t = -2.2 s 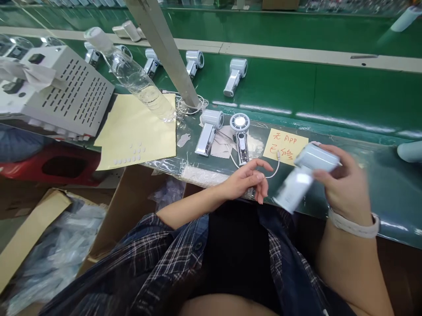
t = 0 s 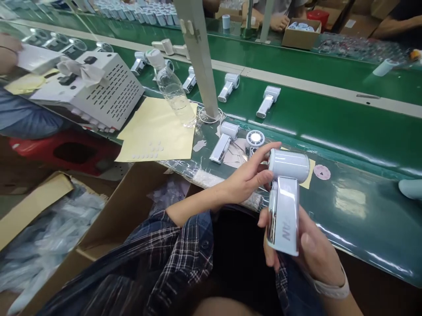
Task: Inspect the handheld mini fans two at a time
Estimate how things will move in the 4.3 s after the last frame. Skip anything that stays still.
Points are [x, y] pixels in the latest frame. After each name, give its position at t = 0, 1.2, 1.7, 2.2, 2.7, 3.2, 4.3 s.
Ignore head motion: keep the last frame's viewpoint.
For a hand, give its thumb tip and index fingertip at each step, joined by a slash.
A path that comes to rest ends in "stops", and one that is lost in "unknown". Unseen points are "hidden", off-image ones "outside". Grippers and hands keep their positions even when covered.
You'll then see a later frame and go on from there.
light blue mini fan: [286, 193] hidden [397, 182] [397, 182] [397, 182] hidden hidden
light blue mini fan: [255, 142] [250, 151] [249, 143] [281, 156] [252, 143] [259, 147] [253, 144]
light blue mini fan: [268, 101] [268, 101] [256, 85] [257, 171] hidden [186, 158] [199, 158]
white charging cable: [268, 189] [268, 189] [268, 189] [256, 197] [245, 204] [244, 206] [242, 205]
left hand: [279, 175]/[280, 144] [253, 161]/[245, 134] [256, 153]/[255, 145] [251, 160]/[271, 165] [225, 159]/[245, 159] [218, 151]/[245, 166] [205, 158]/[239, 169]

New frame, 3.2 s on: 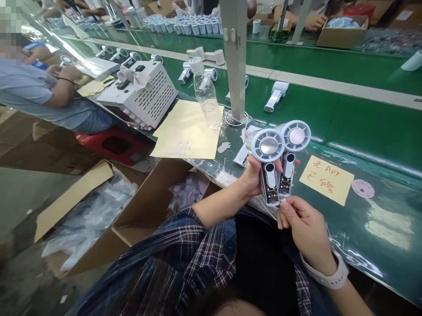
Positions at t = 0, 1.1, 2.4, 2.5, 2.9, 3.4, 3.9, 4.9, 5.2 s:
light blue mini fan: [291, 153] [285, 150] [303, 153] [342, 170] [348, 185] [337, 187] [332, 191] stops
light blue mini fan: hidden [259, 160] [302, 190] [301, 178] [318, 180] [320, 179] [313, 181] [328, 186] [329, 184]
left hand: [252, 153]/[273, 171] [240, 160]/[268, 174] [278, 201]/[282, 180] [277, 183]/[278, 171] [299, 199]/[296, 173] [304, 198]/[296, 184] [299, 193]/[291, 177] [296, 191]/[290, 179] [295, 189]/[286, 175]
right hand: [279, 199]/[278, 215] [280, 196]/[280, 218] [293, 200]/[296, 179] [302, 203]/[303, 184] [327, 204]/[328, 197] [320, 202]/[316, 194] [318, 205]/[314, 196] [324, 204]/[316, 197] [318, 208]/[313, 197]

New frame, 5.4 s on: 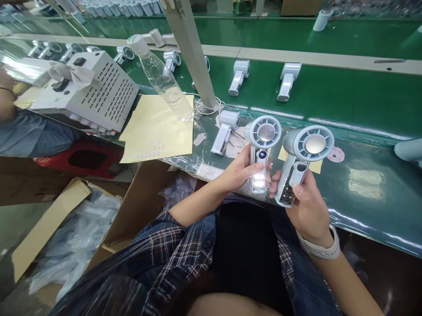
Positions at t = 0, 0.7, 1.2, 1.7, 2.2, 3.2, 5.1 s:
light blue mini fan: [302, 160] [303, 163] [301, 164] [307, 167] [306, 166] [320, 174] [307, 177]
light blue mini fan: [262, 149] [262, 151] [257, 151] [268, 154] [271, 158] [286, 162] [285, 166]
left hand: [267, 164]/[263, 157] [271, 176]/[264, 156] [269, 164]/[261, 155] [260, 153]/[258, 153] [281, 184]/[279, 166] [285, 180]/[273, 161] [275, 154]/[281, 134]
right hand: [291, 181]/[286, 172] [293, 185]/[290, 172] [292, 185]/[288, 172] [318, 171]/[292, 168] [310, 168]/[289, 166] [328, 169]/[308, 163] [303, 174]/[312, 148]

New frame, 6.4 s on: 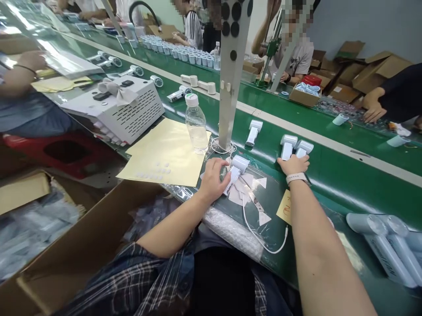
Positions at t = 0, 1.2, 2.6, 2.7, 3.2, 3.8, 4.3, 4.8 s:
light blue mini fan: [288, 146] [249, 190] [249, 203] [249, 204] [249, 201] [260, 195] [278, 218] [273, 218]
light blue mini fan: [303, 150] [274, 191] [267, 197] [268, 197] [264, 195] [335, 237] [318, 239] [310, 233]
white charging cable: [267, 248] [252, 255] [246, 259] [246, 259] [249, 263] [270, 252] hidden hidden
left hand: [227, 173]/[227, 167] [229, 193]/[258, 204] [219, 210]/[256, 214] [218, 210]/[256, 214] [223, 204]/[256, 210] [260, 209]/[264, 210] [285, 263]/[275, 227] [280, 261]/[273, 219]
right hand: [280, 155]/[287, 157] [257, 243]/[253, 252] [264, 241]/[260, 256] [265, 241]/[260, 258] [265, 240]/[259, 245] [297, 248]/[303, 232] [315, 259]/[301, 240] [296, 250]/[292, 233]

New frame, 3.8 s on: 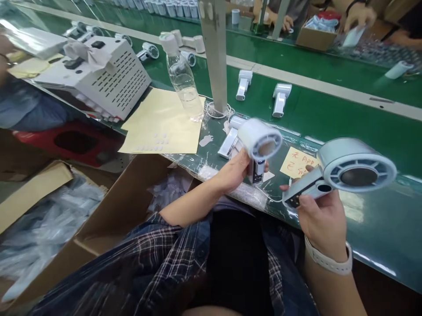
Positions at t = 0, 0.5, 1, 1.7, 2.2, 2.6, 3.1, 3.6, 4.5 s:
light blue mini fan: [259, 147] [278, 164] [273, 165] [270, 167] [270, 163] [270, 161] [276, 170] [281, 173] [288, 180]
light blue mini fan: [340, 174] [321, 179] [311, 175] [312, 184] [305, 180] [314, 178] [312, 183] [316, 184] [325, 195]
left hand: [257, 157]/[264, 163] [285, 201]/[276, 176] [280, 199]/[274, 169] [278, 183]/[271, 171] [279, 179]/[269, 170] [279, 180]/[266, 163] [271, 173]/[262, 168] [286, 205]/[282, 176] [284, 198]/[272, 178]
right hand: [298, 191]/[306, 178] [316, 197]/[303, 185] [297, 193]/[293, 181] [301, 194]/[291, 185] [298, 190]/[290, 185] [304, 195]/[294, 185] [328, 187]/[294, 183] [322, 190]/[299, 181] [331, 195]/[323, 182]

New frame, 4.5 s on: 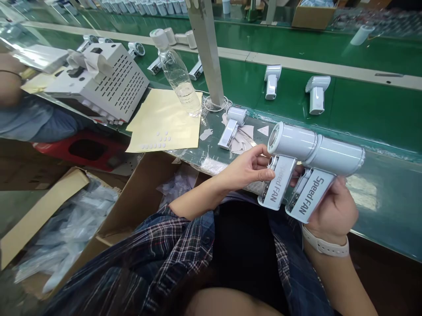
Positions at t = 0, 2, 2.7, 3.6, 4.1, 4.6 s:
light blue mini fan: [285, 161] [200, 107] hidden hidden hidden hidden
light blue mini fan: [324, 174] outside outside hidden hidden hidden
light blue mini fan: [317, 93] [317, 93] [317, 93] [281, 79] [278, 149] hidden
light blue mini fan: [272, 82] [272, 82] [272, 82] [262, 77] [262, 141] hidden
white charging cable: hidden [274, 183] [274, 183] [274, 183] [274, 183] [250, 191]
left hand: [281, 176]/[270, 162] [245, 129]/[268, 117] [233, 125]/[226, 114] [247, 129]/[239, 120] [250, 128]/[275, 139] [211, 128]/[250, 141]
right hand: [330, 173]/[322, 161] [421, 214]/outside [420, 177]/outside [281, 111]/[282, 117] [304, 164]/[290, 159] [252, 185]/[253, 187]

